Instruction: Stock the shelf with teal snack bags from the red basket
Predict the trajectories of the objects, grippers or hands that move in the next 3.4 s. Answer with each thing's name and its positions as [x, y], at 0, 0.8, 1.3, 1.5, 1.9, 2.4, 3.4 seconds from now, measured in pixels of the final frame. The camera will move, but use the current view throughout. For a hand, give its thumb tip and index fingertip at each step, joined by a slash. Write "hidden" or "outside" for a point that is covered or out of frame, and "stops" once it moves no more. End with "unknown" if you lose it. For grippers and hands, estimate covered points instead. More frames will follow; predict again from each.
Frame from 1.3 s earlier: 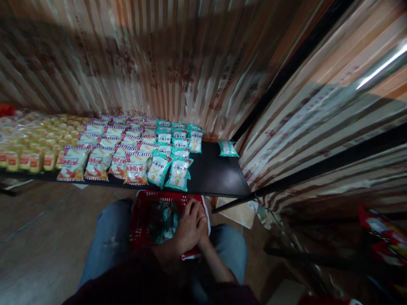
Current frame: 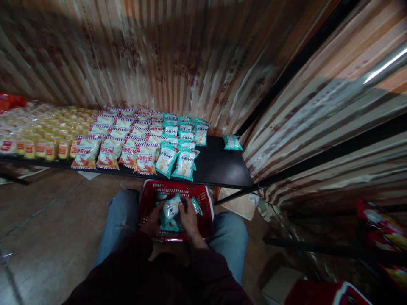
teal snack bag: [172, 208] [181, 211] [178, 208] [175, 210] [170, 212] [182, 212] [215, 174]
left hand: [168, 205]/[172, 205] [173, 203]/[172, 201] [167, 197]/[172, 199] [164, 195]/[173, 198] [167, 197]/[172, 198] [182, 211]/[180, 201] [211, 184]/[207, 170]
right hand: [181, 205]/[182, 198] [190, 209]/[188, 208] [182, 219]/[183, 213] [177, 224]/[178, 213] [172, 227]/[173, 212] [181, 222]/[187, 207] [222, 179]/[216, 176]

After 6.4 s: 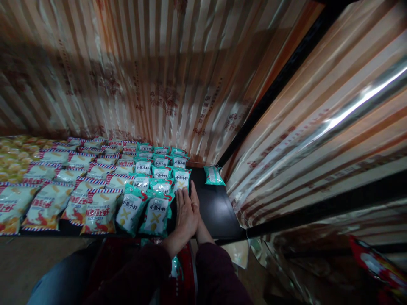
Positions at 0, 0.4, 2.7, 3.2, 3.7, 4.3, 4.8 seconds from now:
teal snack bag: hidden hidden [135, 297] [141, 286] [127, 303] [138, 282] outside
left hand: [194, 207]/[187, 190] [194, 243]/[186, 218] [129, 265]/[131, 262] [122, 275]/[126, 269] [125, 271]/[130, 266] [132, 295]/[135, 282] [130, 282]/[140, 283]

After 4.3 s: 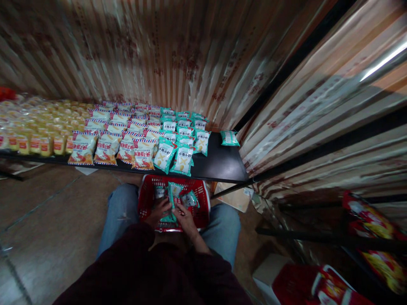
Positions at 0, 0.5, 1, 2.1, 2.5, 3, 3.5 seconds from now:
teal snack bag: [174, 200] [168, 212] [179, 200] [212, 163] [210, 151] [208, 148] [205, 148]
left hand: [171, 205]/[171, 201] [169, 199]/[175, 201] [179, 201]/[181, 198] [207, 176]/[208, 163] [210, 167]/[209, 156] [211, 166]/[210, 156] [207, 167]/[206, 156]
right hand: [174, 210]/[173, 205] [175, 210]/[174, 205] [178, 217]/[178, 206] [216, 172]/[215, 168] [214, 159]/[213, 157] [213, 156]/[212, 153] [210, 156]/[211, 151]

